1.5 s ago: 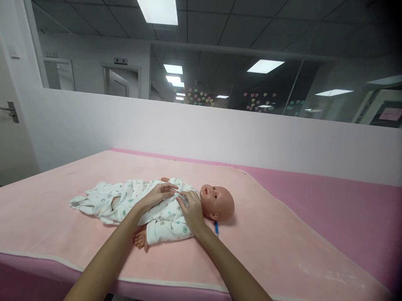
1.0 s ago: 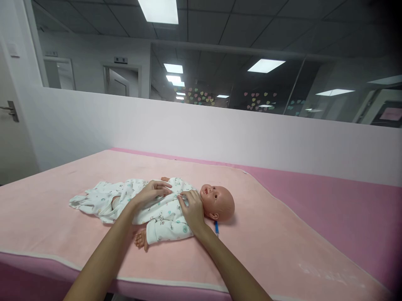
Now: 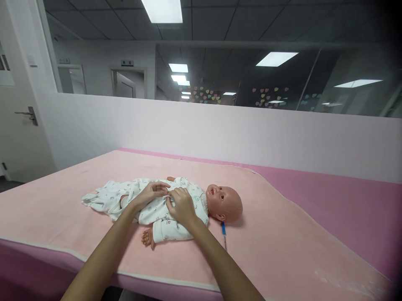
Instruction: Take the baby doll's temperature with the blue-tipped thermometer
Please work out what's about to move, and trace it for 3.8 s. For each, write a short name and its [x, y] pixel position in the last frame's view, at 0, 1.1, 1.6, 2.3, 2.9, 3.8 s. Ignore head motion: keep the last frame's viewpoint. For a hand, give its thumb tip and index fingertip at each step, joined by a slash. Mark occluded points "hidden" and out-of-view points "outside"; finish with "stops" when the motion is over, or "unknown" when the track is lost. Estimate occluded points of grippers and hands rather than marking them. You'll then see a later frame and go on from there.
left hand: [168, 193]/[172, 187] [167, 199]/[172, 189] [168, 197]/[171, 181] [166, 196]/[172, 183] [167, 194]/[172, 179] [163, 186]/[162, 189]

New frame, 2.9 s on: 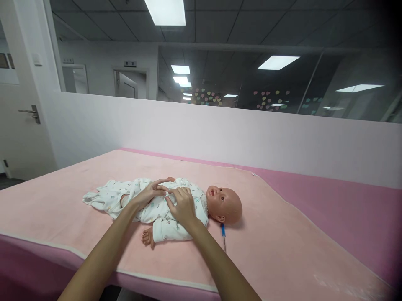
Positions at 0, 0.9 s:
left hand: [168, 194]/[173, 179] [164, 186]/[162, 189]

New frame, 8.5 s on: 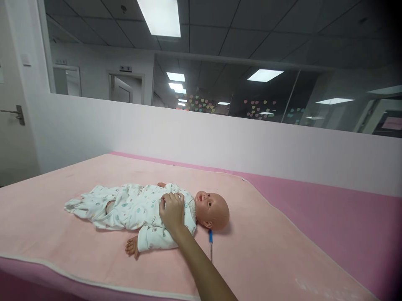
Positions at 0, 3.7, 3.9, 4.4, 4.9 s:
right hand: [164, 200]/[162, 202] [164, 199]/[162, 203] [163, 200]/[162, 202] [158, 203]/[156, 205] [216, 269]/[215, 274]

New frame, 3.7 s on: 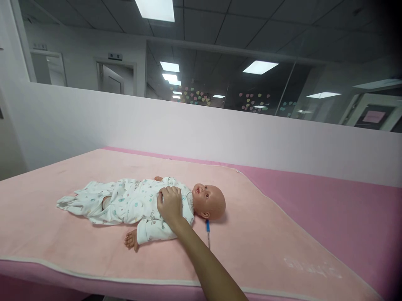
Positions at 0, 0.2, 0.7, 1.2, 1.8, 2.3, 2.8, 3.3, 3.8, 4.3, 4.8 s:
blue-tipped thermometer: [209, 235] [209, 235] [209, 235] [209, 235] [212, 228] [179, 178] [179, 187] [185, 165] [186, 170] [186, 177] [187, 184]
small white cotton swab: hidden hidden hidden hidden [182, 192] [175, 188] [169, 184] [164, 181] hidden hidden hidden
right hand: [162, 193]/[160, 197] [162, 194]/[160, 196] [157, 197]/[155, 199] [214, 256]/[213, 260] [233, 209]/[229, 214] [198, 175]/[196, 178] [190, 173]/[191, 185] [207, 132]/[211, 151] [179, 149]/[185, 163] [184, 152]/[189, 170] [202, 159]/[207, 175]

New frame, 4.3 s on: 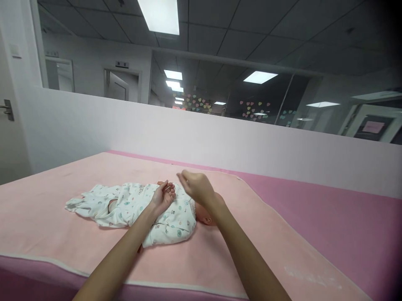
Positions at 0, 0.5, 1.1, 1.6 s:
blue-tipped thermometer: [190, 184] [191, 190] [191, 178] [176, 191]
right hand: [189, 161]/[193, 177] [206, 168]/[210, 183] [206, 163]/[203, 178] [196, 163]/[199, 182]

